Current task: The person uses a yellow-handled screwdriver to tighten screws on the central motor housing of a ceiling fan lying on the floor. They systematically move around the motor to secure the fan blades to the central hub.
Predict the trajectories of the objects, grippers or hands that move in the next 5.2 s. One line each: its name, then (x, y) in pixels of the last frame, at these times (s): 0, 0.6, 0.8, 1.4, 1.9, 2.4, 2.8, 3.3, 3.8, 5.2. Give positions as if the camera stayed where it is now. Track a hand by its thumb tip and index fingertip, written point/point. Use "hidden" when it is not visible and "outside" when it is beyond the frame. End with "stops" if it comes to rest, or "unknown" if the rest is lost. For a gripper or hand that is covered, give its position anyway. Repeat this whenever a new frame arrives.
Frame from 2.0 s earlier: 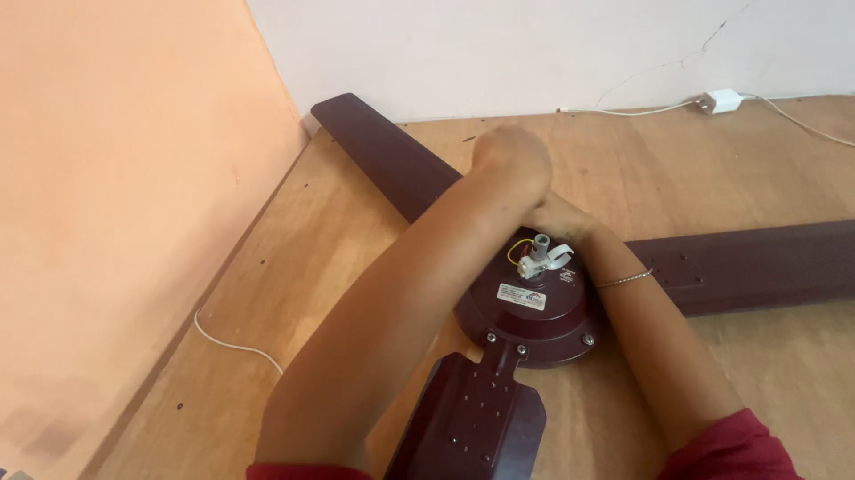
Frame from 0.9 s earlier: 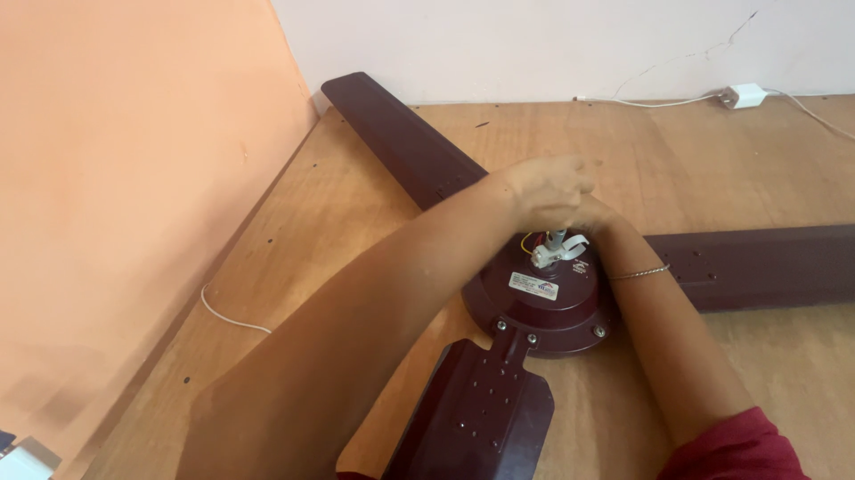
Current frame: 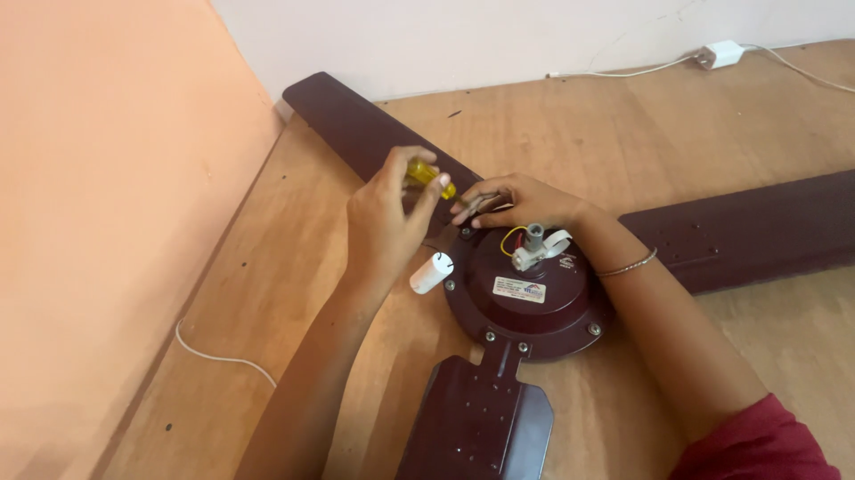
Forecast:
yellow-handled screwdriver: (441, 187) (447, 200) (444, 201) (437, 197) (453, 194) (464, 194) (462, 206) (466, 184) (474, 190) (459, 191)
left hand: (446, 178)/(428, 161) (457, 185)/(434, 178) (458, 184)/(429, 184) (444, 179)/(428, 146) (440, 172)/(459, 127) (474, 177)/(457, 161) (477, 163)/(442, 175) (485, 173)/(450, 158) (480, 171)/(493, 134) (497, 171)/(459, 151)
right hand: (478, 226)/(457, 211) (480, 225)/(460, 211) (478, 228)/(460, 212) (478, 226)/(461, 214) (471, 230)/(462, 219) (473, 231)/(470, 227) (472, 234)/(468, 220) (469, 219)/(464, 202) (474, 216)/(469, 198) (467, 219)/(463, 202)

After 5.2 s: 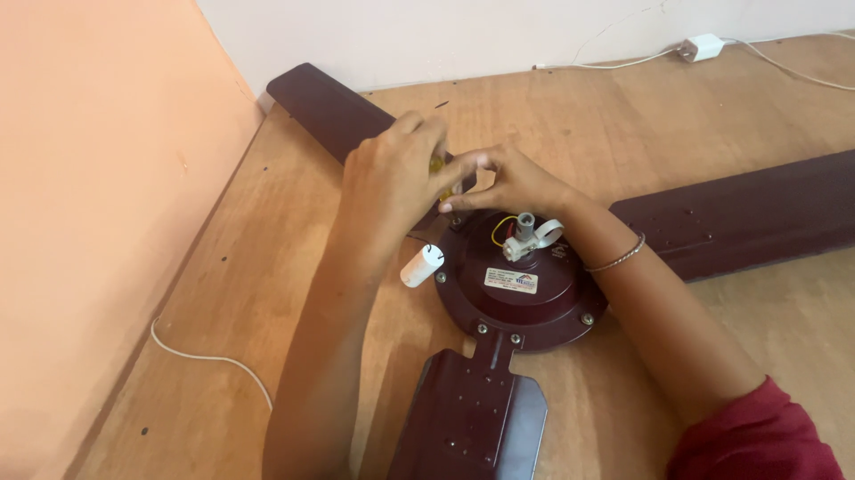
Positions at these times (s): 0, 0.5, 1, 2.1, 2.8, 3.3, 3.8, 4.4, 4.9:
left hand: (481, 159)/(442, 139) (451, 166)/(468, 151) (466, 149)/(452, 123) (438, 138)/(404, 162) (447, 172)/(461, 128) (445, 164)/(465, 138) (444, 168)/(452, 156) (445, 176)/(466, 151) (461, 183)/(468, 150)

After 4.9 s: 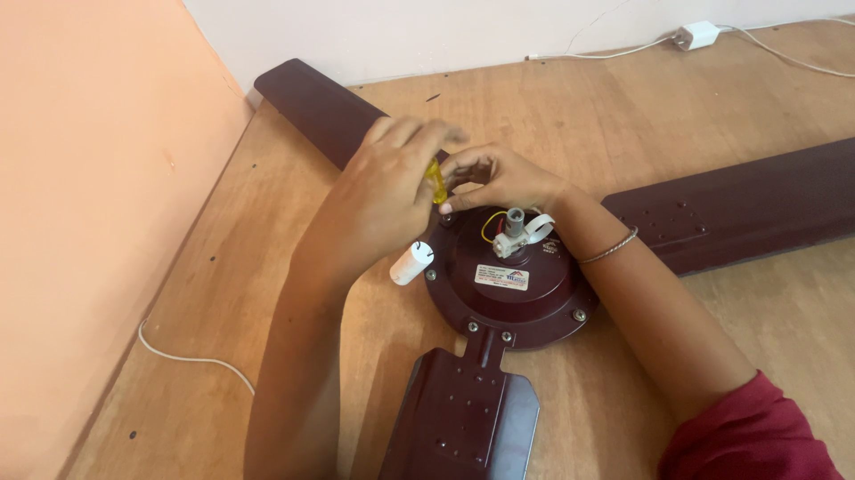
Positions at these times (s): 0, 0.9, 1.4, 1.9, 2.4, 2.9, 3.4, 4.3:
yellow-handled screwdriver: (437, 184) (440, 182) (434, 165) (435, 160) (439, 163) (436, 183) (448, 172) (554, 298)
left hand: (449, 177)/(455, 142) (433, 170)/(454, 139) (455, 158)/(415, 154) (448, 155)/(420, 156) (455, 163)/(442, 146) (434, 161)/(443, 125) (460, 184)/(449, 164) (575, 304)/(545, 265)
right hand: (451, 211)/(433, 190) (448, 206)/(431, 191) (449, 203)/(437, 186) (450, 203)/(434, 185) (452, 204)/(436, 187) (448, 203)/(431, 189) (459, 212)/(448, 194) (588, 342)/(583, 304)

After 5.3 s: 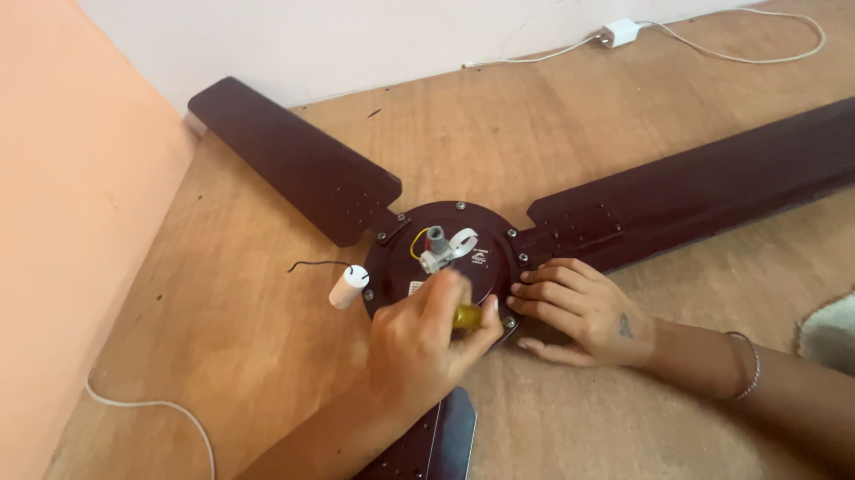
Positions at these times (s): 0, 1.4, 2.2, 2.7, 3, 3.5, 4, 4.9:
yellow-handled screwdriver: (472, 317) (554, 307) (529, 311) (526, 303) (524, 298) hidden hidden (527, 299)
left hand: (496, 297)/(468, 295) (528, 324)/(552, 285) (546, 305)/(498, 302) (553, 322)/(522, 268) (515, 315)/(508, 295) (552, 284)/(489, 297) (535, 308)/(527, 282) (546, 306)/(503, 290)
right hand: (522, 343)/(513, 301) (547, 324)/(539, 320) (550, 330)/(526, 300) (532, 337)/(526, 307) (530, 319)/(522, 292) (516, 328)/(516, 294) (537, 319)/(520, 299) (531, 338)/(523, 301)

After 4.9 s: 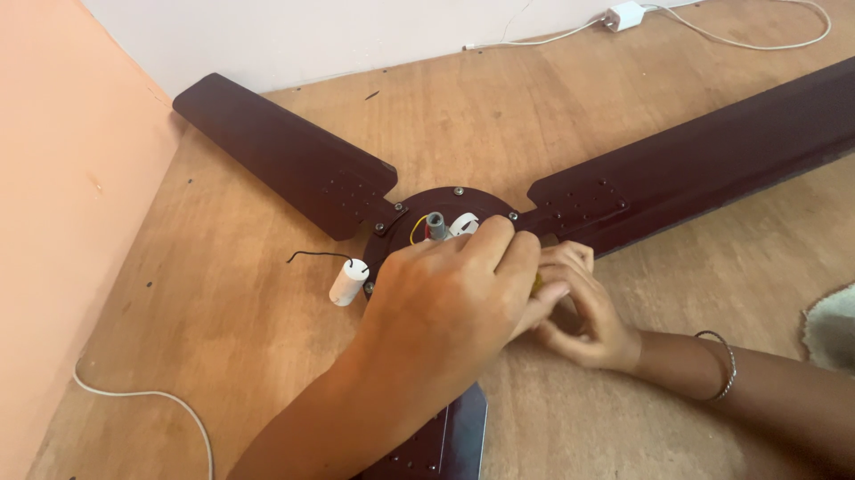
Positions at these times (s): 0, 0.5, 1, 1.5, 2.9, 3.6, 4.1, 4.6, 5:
left hand: (557, 290)/(512, 273) (517, 312)/(544, 271) (551, 271)/(483, 283) (533, 298)/(507, 277) (524, 302)/(530, 275) (515, 324)/(537, 279) (558, 309)/(511, 278) (533, 326)/(568, 252) (526, 321)/(552, 264)
right hand: (537, 323)/(529, 286) (536, 313)/(527, 290) (553, 307)/(530, 282) (538, 299)/(524, 278) (538, 311)/(520, 287) (538, 317)/(527, 295) (538, 317)/(523, 294) (548, 319)/(533, 286) (543, 311)/(528, 295)

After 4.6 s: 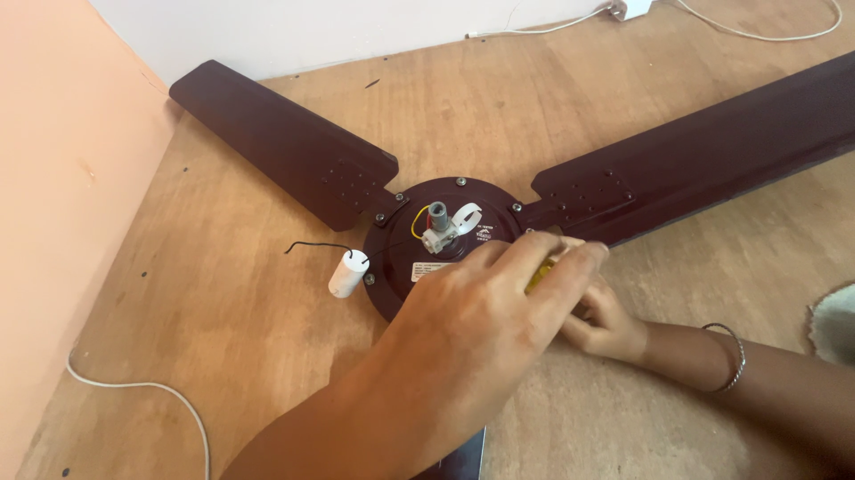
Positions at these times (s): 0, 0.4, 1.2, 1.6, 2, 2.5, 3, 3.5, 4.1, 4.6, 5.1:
yellow-handled screwdriver: (540, 275) hidden hidden hidden hidden (545, 267) (545, 267) hidden hidden (312, 296) (307, 274)
left hand: (539, 321)/(578, 244) (533, 316)/(561, 256) (551, 338)/(571, 260) (527, 325)/(553, 280) (555, 314)/(543, 257) (532, 302)/(523, 280) (530, 292)/(522, 272) (514, 304)/(534, 270) (543, 321)/(553, 305) (323, 290)/(284, 265) (317, 265)/(280, 255)
right hand: (551, 312)/(536, 278) (546, 304)/(531, 288) (549, 310)/(531, 293) (544, 305)/(531, 297) (549, 308)/(527, 274) (538, 304)/(524, 283) (534, 303)/(523, 287) (546, 307)/(525, 278) (549, 296)/(528, 285) (500, 331)/(489, 314) (384, 314)/(372, 296)

